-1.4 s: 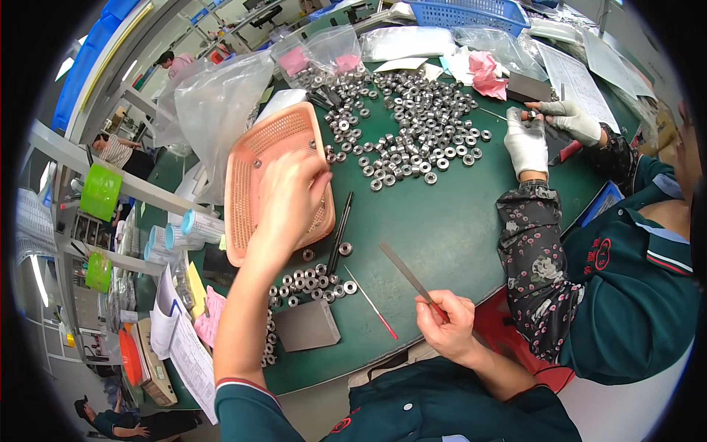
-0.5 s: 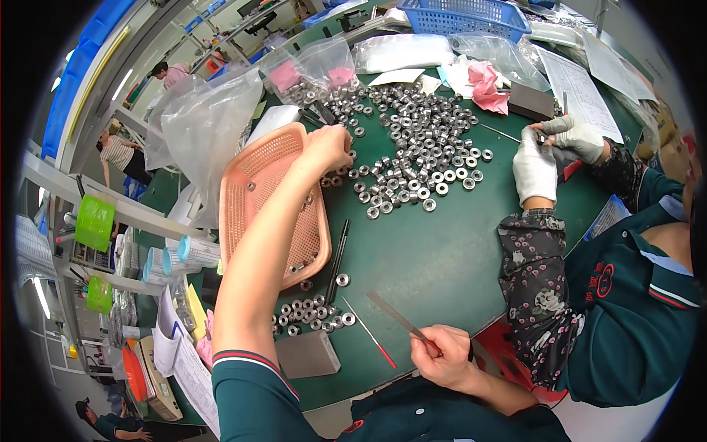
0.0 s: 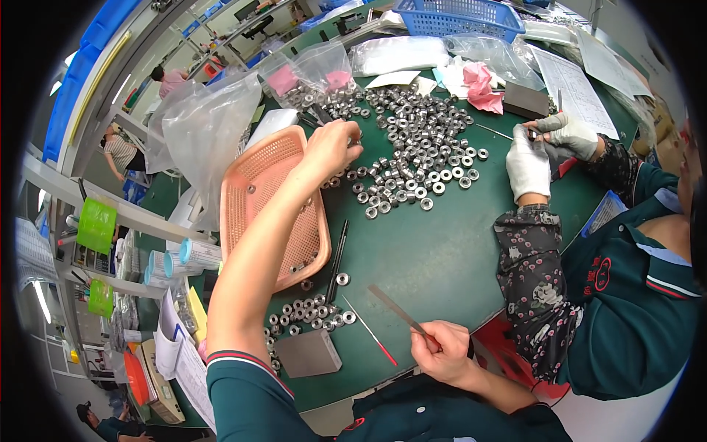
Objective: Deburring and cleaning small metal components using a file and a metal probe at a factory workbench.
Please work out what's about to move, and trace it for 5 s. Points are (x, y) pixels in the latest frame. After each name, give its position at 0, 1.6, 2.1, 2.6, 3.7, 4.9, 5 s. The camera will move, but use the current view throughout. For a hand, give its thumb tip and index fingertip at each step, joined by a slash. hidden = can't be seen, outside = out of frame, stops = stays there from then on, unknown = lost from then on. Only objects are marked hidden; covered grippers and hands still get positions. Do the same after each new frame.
flat file with red handle: (405, 316) hidden hidden hidden (423, 313) stops
small steel ring: (353, 141) (359, 243) (366, 251) (368, 254) hidden hidden hidden
small steel ring: hidden hidden hidden hidden (410, 193) (391, 243) (377, 264)
left hand: (353, 151)/(351, 140) (343, 241)/(359, 234) (350, 238)/(365, 249) (352, 241)/(366, 253) (405, 199)/(406, 190) (380, 249)/(389, 239) (366, 264)/(379, 258)

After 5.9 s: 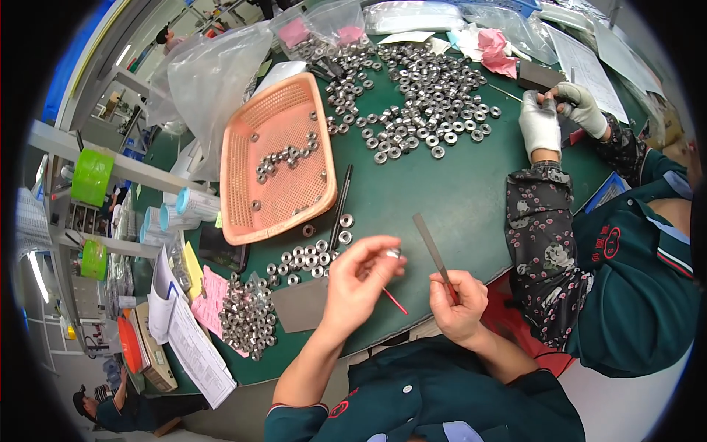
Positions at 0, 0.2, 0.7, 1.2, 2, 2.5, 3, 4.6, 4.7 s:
left hand: (381, 254)/(387, 240) (372, 256)/(370, 244) (385, 171)/(381, 161) (390, 162)/(382, 156) (371, 237)/(377, 217) (381, 254)/(383, 237) (358, 169)/(360, 166) (363, 256)/(354, 234) (365, 261)/(357, 238)

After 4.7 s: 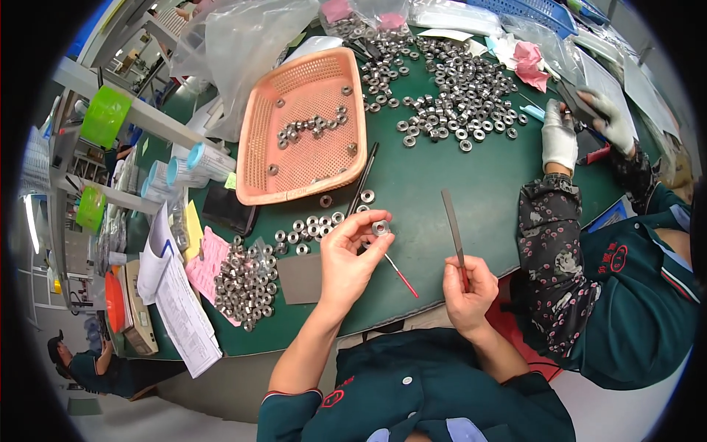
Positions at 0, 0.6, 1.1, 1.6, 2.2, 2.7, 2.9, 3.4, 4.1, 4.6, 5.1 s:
flat file with red handle: (456, 239) (442, 239) (436, 241) stops
thin metal probe with red handle: (394, 265) (394, 265) (394, 265) (394, 265) (394, 265) (394, 265) (394, 265) (394, 265) (394, 265) (407, 252) (401, 258)
gray sanding sponge: (305, 278) (305, 278) (323, 272) (305, 283) (335, 234) (329, 245) (322, 284) (372, 230) (336, 267) (335, 278) (335, 278)
small steel ring: (380, 228) (359, 240) (263, 273) (273, 283) (286, 294) (299, 286) (297, 285) (290, 282) (258, 289) (340, 227) (327, 227)
left hand: (386, 238)/(382, 214) (350, 244)/(356, 222) (256, 283)/(253, 260) (255, 297)/(260, 277) (270, 299)/(279, 278) (282, 290)/(288, 268) (283, 293)/(290, 273) (274, 288)/(286, 272) (244, 294)/(245, 274) (324, 233)/(333, 216) (321, 225)/(326, 210)
right hand: (444, 265)/(447, 263) (451, 255)/(453, 246) (342, 302)/(322, 253) (300, 322)/(276, 274) (312, 298)/(298, 250) (314, 304)/(300, 259) (312, 316)/(295, 273) (347, 278)/(341, 228) (332, 310)/(321, 262) (425, 271)/(429, 272) (442, 255)/(448, 246)

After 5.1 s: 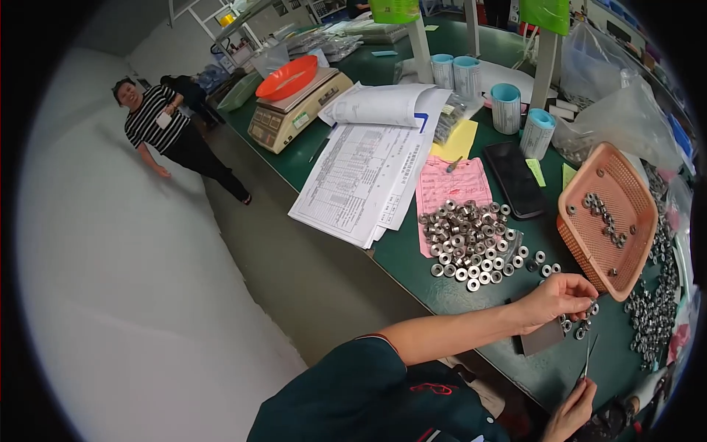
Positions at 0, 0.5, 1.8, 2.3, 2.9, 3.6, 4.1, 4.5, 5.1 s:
thin metal probe with red handle: (571, 360) (577, 364) (582, 368) (583, 373) (575, 371) (586, 379) (579, 380) (580, 384) (585, 380)
small steel ring: (583, 305) (579, 295) (586, 328) (584, 307) (583, 315) (581, 314) (585, 330) stops
left hand: (585, 302)/(592, 296) (573, 288)/(581, 283) (580, 327)/(587, 314) (577, 307)/(588, 292) (580, 318)/(588, 305) (581, 303)/(586, 306) (586, 330)/(591, 318) (588, 323)/(585, 325) (585, 322)/(587, 322)
right hand: (581, 383)/(583, 381) (570, 387)/(572, 384) (582, 398)/(579, 392) (574, 397)/(578, 395) (565, 393)/(567, 391) (575, 407)/(583, 397) (569, 396)/(577, 389) (575, 400)/(582, 399) (577, 398)/(580, 396)

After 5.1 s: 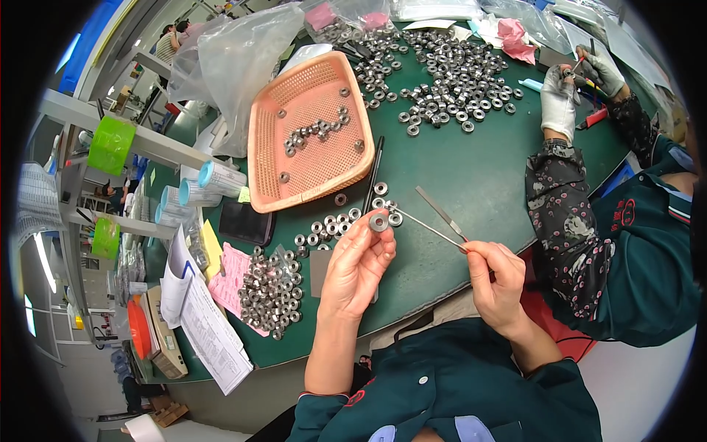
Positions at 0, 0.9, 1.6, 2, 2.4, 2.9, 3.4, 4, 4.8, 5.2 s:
thin metal probe with red handle: (445, 238) (448, 251) (464, 253) (457, 258) (447, 257) (446, 260) (457, 255) stops
small steel ring: (379, 222) (382, 232) (392, 223) (389, 228) (384, 231) (383, 233) (375, 229) (374, 229) (388, 227) (393, 226)
left hand: (362, 227)/(379, 212) (358, 223)/(383, 238) (383, 232)/(385, 213) (384, 234)/(380, 224) (393, 244)/(378, 223) (385, 247)/(378, 222) (369, 237)/(369, 210) (348, 225)/(375, 218) (364, 220)/(383, 221) (392, 231)/(386, 222)
right hand: (467, 252)/(466, 247) (475, 255)/(478, 254) (482, 266)/(483, 260) (483, 269)/(482, 265) (466, 266)/(467, 264) (464, 268)/(466, 266) (478, 267)/(478, 262) (476, 268)/(474, 264) (474, 267)/(476, 263) (469, 268)/(471, 264)

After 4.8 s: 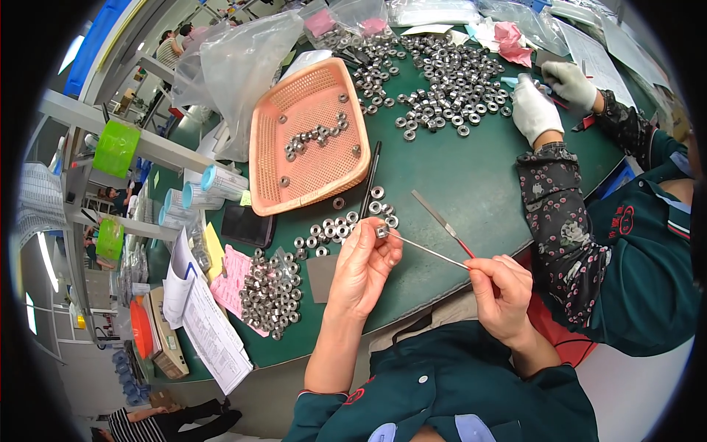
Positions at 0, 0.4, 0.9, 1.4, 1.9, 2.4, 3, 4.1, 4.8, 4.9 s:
thin metal probe with red handle: (447, 259) (445, 259) (444, 270) (444, 261) (444, 261) (441, 264) (431, 265) (423, 265) (462, 245) (478, 226)
small steel ring: (382, 230) (386, 229) (382, 240) (369, 230) (368, 232) (377, 240) (400, 256) (378, 248) (343, 247) (334, 243)
left hand: (358, 223)/(377, 225) (385, 234)/(379, 225) (370, 248)/(380, 227) (346, 227)/(372, 225) (349, 233)/(370, 223) (370, 250)/(374, 227) (392, 257)/(400, 254) (373, 258)/(379, 243) (325, 252)/(343, 233) (333, 249)/(342, 231)
right hand: (467, 270)/(468, 265) (462, 271)/(463, 267) (465, 281)/(463, 278) (465, 274)/(464, 271) (466, 275)/(466, 270) (462, 274)/(464, 273) (450, 273)/(452, 270) (445, 274)/(454, 268) (489, 252)/(489, 249) (497, 246)/(496, 244)

